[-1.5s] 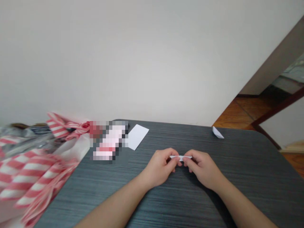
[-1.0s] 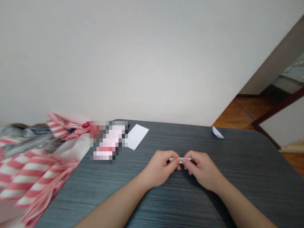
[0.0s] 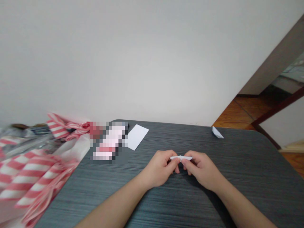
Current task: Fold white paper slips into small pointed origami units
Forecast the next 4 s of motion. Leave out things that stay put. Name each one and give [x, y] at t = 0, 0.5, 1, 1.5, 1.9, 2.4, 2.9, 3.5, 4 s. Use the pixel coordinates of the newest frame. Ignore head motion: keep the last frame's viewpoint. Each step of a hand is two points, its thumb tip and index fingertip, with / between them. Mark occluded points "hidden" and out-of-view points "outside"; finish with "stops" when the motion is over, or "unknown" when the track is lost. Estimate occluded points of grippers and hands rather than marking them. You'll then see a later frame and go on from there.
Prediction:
left hand: [180, 159]/[179, 170] [180, 159]/[180, 167] [180, 158]/[178, 169] [179, 155]/[178, 169] [178, 154]/[178, 169] [178, 156]/[178, 169] [177, 154]/[180, 164] stops
right hand: [182, 161]/[184, 169] [183, 162]/[184, 169] [184, 159]/[184, 165] [185, 157]/[186, 164] [187, 156]/[189, 165] [186, 157]/[188, 166] [189, 153]/[190, 164] [185, 159]/[186, 165] [184, 162]/[183, 165]

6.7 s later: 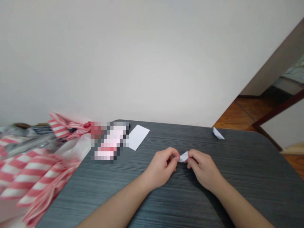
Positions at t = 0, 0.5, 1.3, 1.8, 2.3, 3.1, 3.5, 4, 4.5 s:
left hand: [179, 157]/[179, 162] [179, 158]/[179, 162] [178, 159]/[180, 162] [178, 160]/[181, 164] [180, 161]/[184, 165] [179, 162]/[179, 170] [179, 162]/[179, 170] [179, 163]/[180, 170] [180, 164]/[180, 170]
right hand: [189, 158]/[187, 164] [190, 158]/[188, 167] [187, 158]/[184, 162] [185, 159]/[183, 163] [185, 160]/[183, 161] [185, 162]/[183, 162] [184, 163]/[182, 163] stops

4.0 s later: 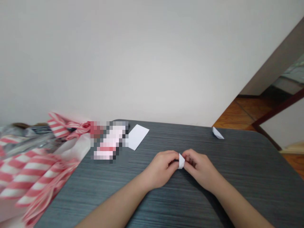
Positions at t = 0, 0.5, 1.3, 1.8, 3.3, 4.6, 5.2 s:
white folded origami boat: [181, 161] [181, 162] [181, 162] [180, 159] [185, 148] [217, 135] [211, 137]
left hand: [179, 163]/[180, 170] [179, 164]/[179, 170] [179, 165]/[180, 169] [178, 162]/[181, 166] [176, 149]/[176, 146] [185, 153]/[184, 150] [166, 151]/[168, 148]
right hand: [183, 163]/[182, 163] [183, 165]/[182, 164] [183, 163]/[182, 163] [186, 161]/[182, 162] [195, 151]/[193, 154] [221, 139]/[222, 139] [191, 155]/[189, 147]

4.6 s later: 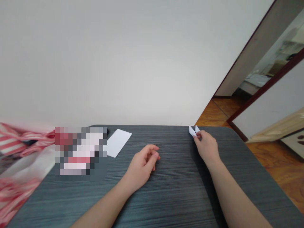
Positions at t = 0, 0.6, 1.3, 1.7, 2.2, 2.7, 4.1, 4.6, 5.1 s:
white paper slip: [117, 142] [117, 142] [115, 139] [120, 133] [158, 155] [161, 160] [164, 158] [165, 162] [166, 167]
left hand: [158, 153]/[158, 151] [138, 154]/[142, 150] [105, 150]/[105, 152] [98, 143]/[102, 143] [141, 151]/[144, 155] [144, 151]/[149, 149] [152, 158]/[151, 162] [153, 161]/[152, 172] [154, 164]/[147, 175]
right hand: [195, 136]/[196, 136] [166, 154]/[164, 147] [158, 164]/[157, 150] [160, 163]/[159, 150] [159, 159]/[156, 153] [165, 158]/[158, 160] [162, 157]/[160, 152] [161, 157]/[158, 153] [157, 159]/[155, 164]

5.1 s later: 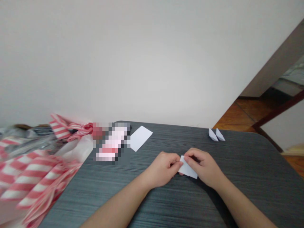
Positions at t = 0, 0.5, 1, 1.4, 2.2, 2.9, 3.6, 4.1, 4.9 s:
white paper slip: [188, 168] [188, 169] [186, 164] [186, 163] [185, 161] [182, 171] [183, 172] [186, 166] [182, 166]
left hand: [182, 163]/[176, 173] [183, 163]/[177, 173] [182, 161]/[179, 171] [181, 159]/[179, 169] [180, 158]/[176, 165] [181, 161]/[181, 168] [181, 160]/[181, 171] [180, 158]/[180, 170] [180, 157]/[178, 169]
right hand: [185, 159]/[184, 163] [184, 158]/[183, 163] [188, 158]/[187, 165] [190, 157]/[191, 165] [192, 154]/[191, 161] [187, 161]/[189, 169] [187, 159]/[188, 166] [191, 155]/[191, 162] [187, 159]/[183, 158]

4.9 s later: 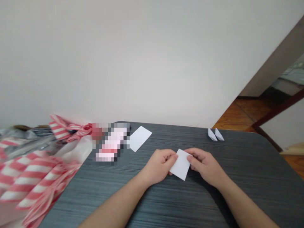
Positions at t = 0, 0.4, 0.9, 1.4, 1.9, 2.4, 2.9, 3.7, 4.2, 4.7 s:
white paper slip: [181, 165] [183, 157] [182, 161] [183, 161] [184, 159] [185, 156] [185, 164] [187, 168] [187, 165] [184, 160]
left hand: [179, 156]/[176, 168] [178, 154]/[180, 153] [179, 154]/[179, 155] [179, 156]/[181, 153] [180, 157]/[181, 160] [180, 155]/[181, 165] [182, 162]/[181, 174] [183, 164]/[182, 175] [182, 163]/[181, 174] [182, 161]/[181, 172]
right hand: [186, 158]/[182, 157] [187, 157]/[182, 153] [189, 160]/[181, 160] [185, 161]/[179, 158] [186, 160]/[181, 156] [187, 157]/[182, 153] [183, 158]/[179, 158] [183, 158]/[184, 165] [185, 156]/[184, 164] [186, 157]/[188, 167]

